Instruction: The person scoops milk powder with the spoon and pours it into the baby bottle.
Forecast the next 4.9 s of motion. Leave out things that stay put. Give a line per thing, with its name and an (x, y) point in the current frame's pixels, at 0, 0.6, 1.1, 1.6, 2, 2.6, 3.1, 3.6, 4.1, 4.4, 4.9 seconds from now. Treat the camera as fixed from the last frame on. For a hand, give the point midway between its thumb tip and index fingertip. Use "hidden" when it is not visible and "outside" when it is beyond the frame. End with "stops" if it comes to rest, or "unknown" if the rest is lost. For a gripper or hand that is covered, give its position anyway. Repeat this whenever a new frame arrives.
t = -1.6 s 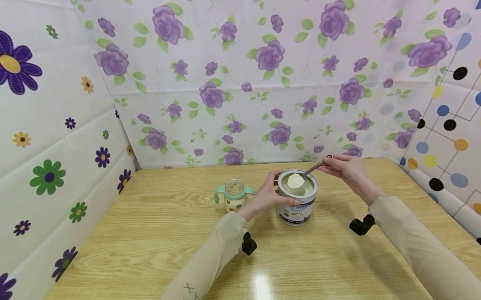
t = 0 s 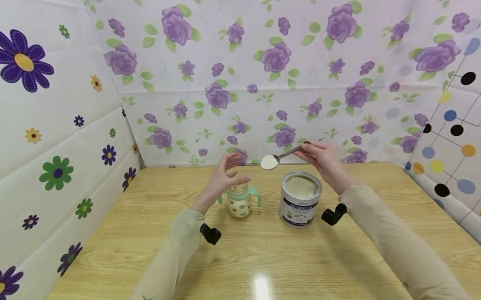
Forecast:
brown spoon: (282, 156) (264, 157) (256, 162) (254, 166) (252, 168) (248, 171) (248, 176) stops
left hand: (240, 164) (232, 176) (233, 183) (235, 185) stops
right hand: (297, 143) (277, 143) (267, 148) (264, 152) (261, 153) (256, 157) (254, 161) (253, 165) (256, 169) stops

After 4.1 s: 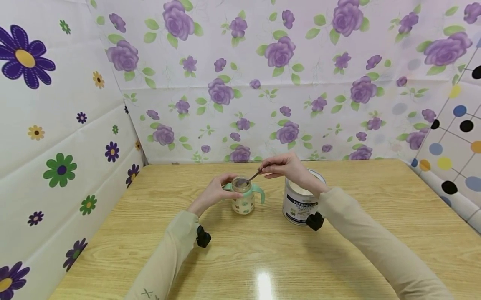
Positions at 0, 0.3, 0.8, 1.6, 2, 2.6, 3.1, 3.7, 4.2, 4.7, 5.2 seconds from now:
brown spoon: (252, 178) (252, 179) (253, 176) (254, 166) (267, 160) (294, 154) (308, 159) (312, 164) (313, 167) (315, 169) (314, 173)
left hand: (240, 185) (240, 185) (240, 186) (239, 187) (239, 185) (242, 167) (266, 169) (288, 177) (294, 183) stops
right hand: (259, 166) (259, 168) (260, 165) (266, 153) (282, 149) (308, 142) (319, 144) (318, 146) (316, 149) (315, 153) (312, 158)

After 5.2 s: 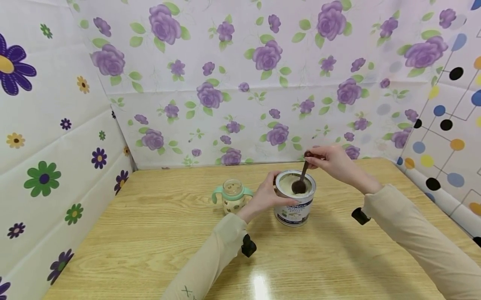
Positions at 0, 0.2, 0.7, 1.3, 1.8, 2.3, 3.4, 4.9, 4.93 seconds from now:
brown spoon: (303, 174) (303, 175) (300, 180) (299, 184) (298, 183) (295, 183) (303, 176) (306, 171) (305, 171)
right hand: (300, 159) (299, 161) (297, 166) (297, 170) (295, 168) (296, 167) (310, 161) (316, 156) (316, 156)

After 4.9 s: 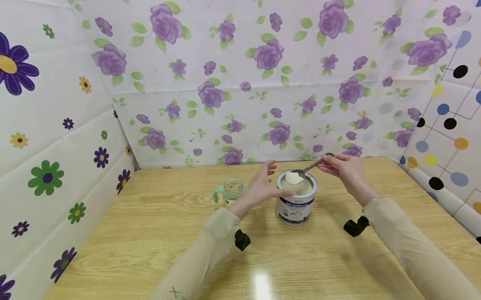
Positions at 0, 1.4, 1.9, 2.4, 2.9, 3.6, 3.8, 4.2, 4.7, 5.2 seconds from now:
brown spoon: (307, 170) (282, 156) (267, 159) (255, 165) (251, 166) (247, 168) (245, 169) (242, 170) (241, 173) (241, 176)
left hand: (280, 175) (230, 165) (226, 175) (229, 185) stops
right hand: (317, 156) (293, 144) (278, 145) (267, 150) (261, 151) (256, 152) (255, 153) (249, 154) (246, 157) (245, 161)

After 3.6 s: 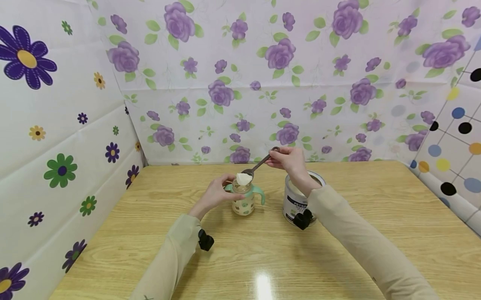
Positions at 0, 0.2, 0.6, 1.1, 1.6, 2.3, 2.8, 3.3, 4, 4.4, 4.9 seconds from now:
brown spoon: (256, 167) (254, 168) (251, 170) (250, 172) (250, 175) (251, 177) (252, 175) (256, 166) (279, 155) (295, 154) (308, 158)
right hand: (266, 152) (264, 152) (259, 153) (255, 157) (255, 160) (259, 165) (260, 162) (266, 153) (292, 142) (307, 138) (318, 141)

